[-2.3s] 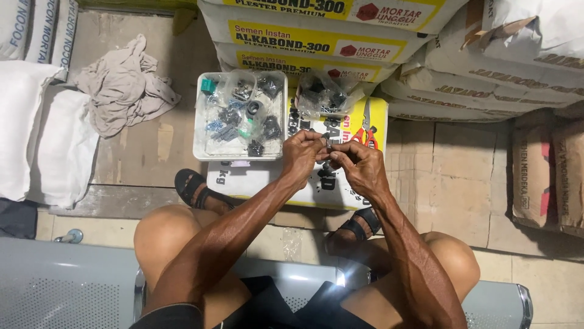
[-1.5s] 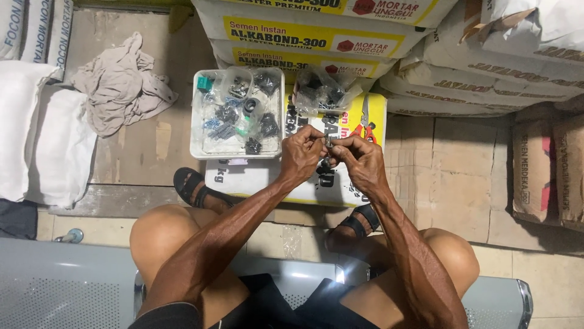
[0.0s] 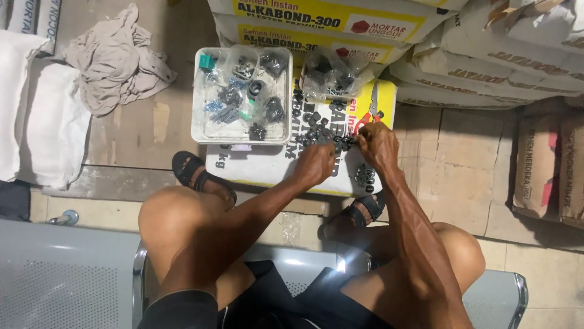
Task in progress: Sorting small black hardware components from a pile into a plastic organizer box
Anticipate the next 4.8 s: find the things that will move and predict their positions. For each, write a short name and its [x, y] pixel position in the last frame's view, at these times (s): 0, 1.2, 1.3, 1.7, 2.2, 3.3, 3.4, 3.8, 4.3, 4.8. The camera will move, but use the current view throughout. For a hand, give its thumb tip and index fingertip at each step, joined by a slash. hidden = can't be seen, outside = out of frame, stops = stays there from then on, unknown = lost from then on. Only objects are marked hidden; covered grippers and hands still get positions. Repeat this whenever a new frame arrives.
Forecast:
small black plastic component: hidden hidden [331, 145] [338, 147] [332, 148] [338, 137] [340, 135] hidden hidden hidden
small black plastic component: hidden hidden hidden hidden hidden hidden hidden hidden [319, 158] [334, 151]
left hand: [334, 159]/[332, 159] [326, 152]/[324, 146] [327, 147]/[329, 140] [326, 140]/[325, 136] [324, 141]/[324, 136] [325, 159]/[325, 158] [324, 160]/[326, 159] [323, 159]/[322, 160] [317, 159]/[318, 155] [326, 148]/[324, 143]
right hand: [358, 139]/[359, 136] [355, 156]/[358, 155] [362, 148]/[364, 150] [353, 151]/[352, 147] [338, 154]/[338, 153] [339, 136]/[348, 134] [338, 135]/[348, 133] [366, 174]/[365, 170] [360, 166]/[362, 165] [342, 159]/[342, 150]

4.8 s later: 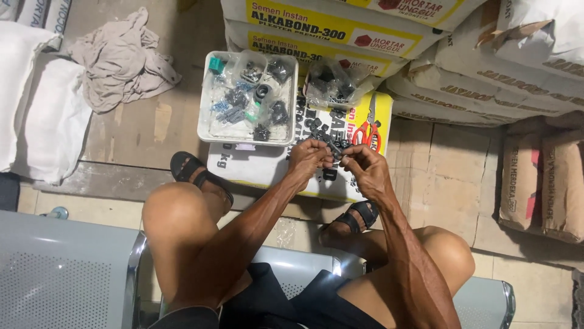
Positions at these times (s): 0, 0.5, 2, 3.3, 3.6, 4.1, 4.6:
left hand: [327, 150]/[325, 146] [326, 149]/[324, 146] [313, 158]/[312, 153] [325, 147]/[327, 148] [321, 137]/[322, 137] [325, 140]/[325, 140] [326, 139]/[329, 138]
right hand: [343, 160]/[343, 151] [340, 161]/[336, 153] [366, 174]/[364, 172] [347, 156]/[347, 146] [338, 159]/[337, 150] [339, 156]/[337, 150] [337, 153]/[334, 147]

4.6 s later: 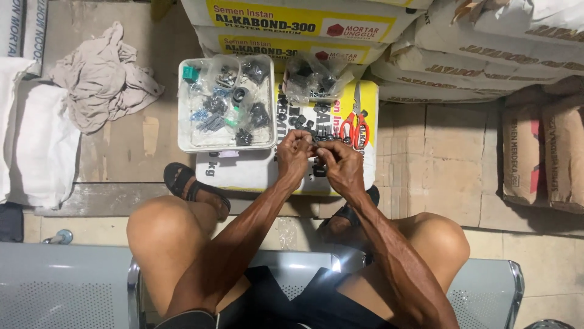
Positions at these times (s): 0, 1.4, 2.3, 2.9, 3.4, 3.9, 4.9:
small black plastic component: hidden hidden hidden hidden [315, 154] [317, 148] [318, 141]
left hand: [308, 136]/[311, 134] [315, 140]/[323, 137] [317, 158]/[317, 155] [309, 158]/[308, 157] [311, 155]/[313, 149] [312, 144]/[311, 137] [311, 136]/[310, 133]
right hand: [320, 149]/[316, 144] [322, 144]/[324, 135] [361, 159]/[361, 158] [345, 170]/[346, 167] [337, 159]/[335, 158] [329, 154]/[323, 150] [322, 149]/[319, 140]

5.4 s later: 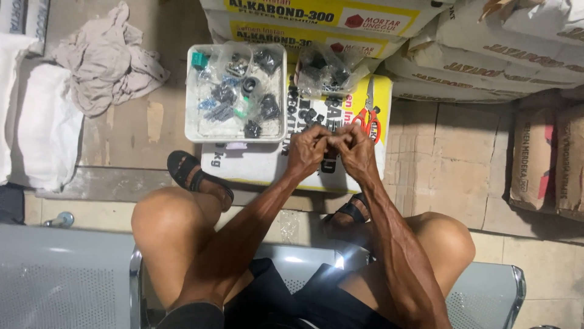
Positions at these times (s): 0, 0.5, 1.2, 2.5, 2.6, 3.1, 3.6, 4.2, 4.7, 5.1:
small black plastic component: hidden hidden hidden [324, 150] [324, 150] [323, 149] [310, 149] [297, 132] hidden hidden
left hand: [323, 137]/[328, 136] [310, 155]/[312, 156] [301, 151]/[302, 153] [316, 142]/[315, 139] [315, 143]/[315, 139] [318, 151]/[323, 148] [308, 154]/[315, 148] [299, 161]/[299, 159] [303, 156]/[301, 153] [315, 160]/[310, 154]
right hand: [330, 139]/[336, 131] [317, 137]/[323, 134] [366, 175]/[362, 171] [332, 155]/[326, 149] [332, 155]/[325, 149] [327, 152]/[322, 147] [313, 150]/[312, 147] [301, 135]/[301, 135] [374, 163]/[369, 160] [361, 179]/[362, 176]

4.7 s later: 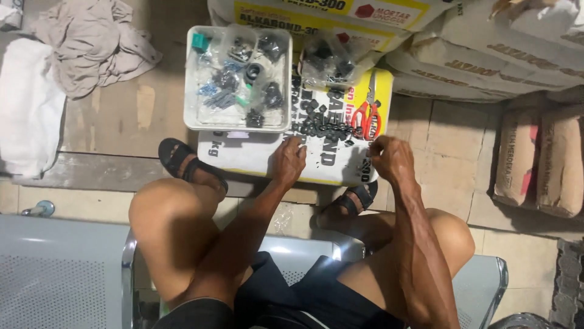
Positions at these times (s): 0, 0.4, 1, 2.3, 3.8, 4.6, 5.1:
small black plastic component: hidden hidden hidden hidden hidden [311, 140] [324, 142]
left hand: [302, 148]/[300, 144] [315, 151]/[310, 145] [309, 140]/[308, 132] [313, 139]/[312, 136] [303, 140]/[305, 133] [313, 147]/[314, 144] [312, 136]/[309, 130]
right hand: [374, 156]/[369, 153] [359, 172]/[359, 169] [354, 169]/[350, 166] [331, 149]/[326, 142] [328, 114]/[329, 109] [357, 168]/[355, 165] [333, 145]/[331, 135]

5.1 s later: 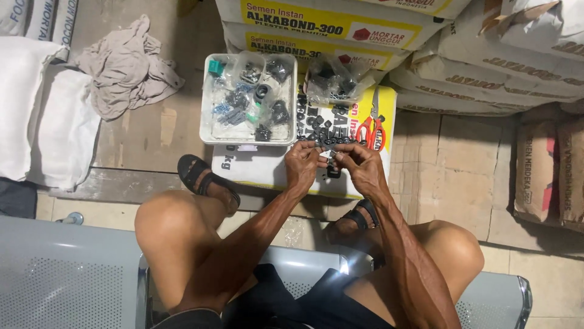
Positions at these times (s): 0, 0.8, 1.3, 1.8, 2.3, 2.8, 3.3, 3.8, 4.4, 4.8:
small black plastic component: [328, 154] [331, 157] [328, 158] [329, 154] [310, 136] hidden hidden hidden hidden hidden
small black plastic component: hidden hidden hidden hidden hidden [315, 168] [318, 170] [333, 159] [325, 160] [324, 164]
left hand: [317, 149]/[315, 144] [322, 149]/[322, 146] [318, 152]/[321, 151] [323, 153]/[329, 151] [309, 164]/[313, 166] [317, 166]/[322, 166] [323, 168]/[328, 166] [334, 157]/[332, 154] [325, 160]/[326, 164] [319, 156]/[322, 158]
right hand: [336, 156]/[334, 147] [338, 157]/[334, 151] [332, 161]/[329, 158] [332, 156]/[331, 147] [313, 141]/[313, 139] [353, 153]/[358, 149] [351, 168]/[354, 165] [348, 159]/[346, 157] [342, 164]/[339, 159] [327, 160]/[325, 158]

